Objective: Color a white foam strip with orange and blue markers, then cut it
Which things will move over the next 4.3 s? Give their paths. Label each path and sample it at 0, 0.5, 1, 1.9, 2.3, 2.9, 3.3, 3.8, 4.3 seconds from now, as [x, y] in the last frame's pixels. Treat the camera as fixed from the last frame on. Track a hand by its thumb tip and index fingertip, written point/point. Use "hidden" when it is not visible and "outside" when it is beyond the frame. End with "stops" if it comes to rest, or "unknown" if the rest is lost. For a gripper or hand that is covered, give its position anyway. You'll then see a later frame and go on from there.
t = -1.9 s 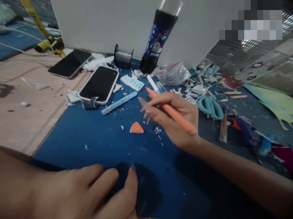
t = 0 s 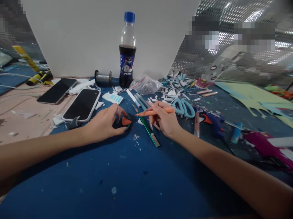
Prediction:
orange marker: [156, 112] [154, 113] [151, 114] [150, 116] [149, 118] [149, 120] [158, 113] [145, 132] [146, 141]
left hand: [126, 126]/[122, 116] [123, 127]/[117, 113] [121, 129]/[114, 119] [119, 130]/[115, 123] [119, 130]/[115, 123] [118, 129]/[115, 123] [118, 129]/[117, 125] [120, 132]/[121, 126] [117, 152]/[128, 140]
right hand: [151, 103]/[154, 114] [150, 104]/[155, 114] [146, 109]/[150, 117] [143, 111]/[149, 119] [141, 113]/[149, 121] [141, 115]/[148, 123] [153, 104]/[157, 116] [134, 133]/[133, 130] [143, 129]/[143, 148]

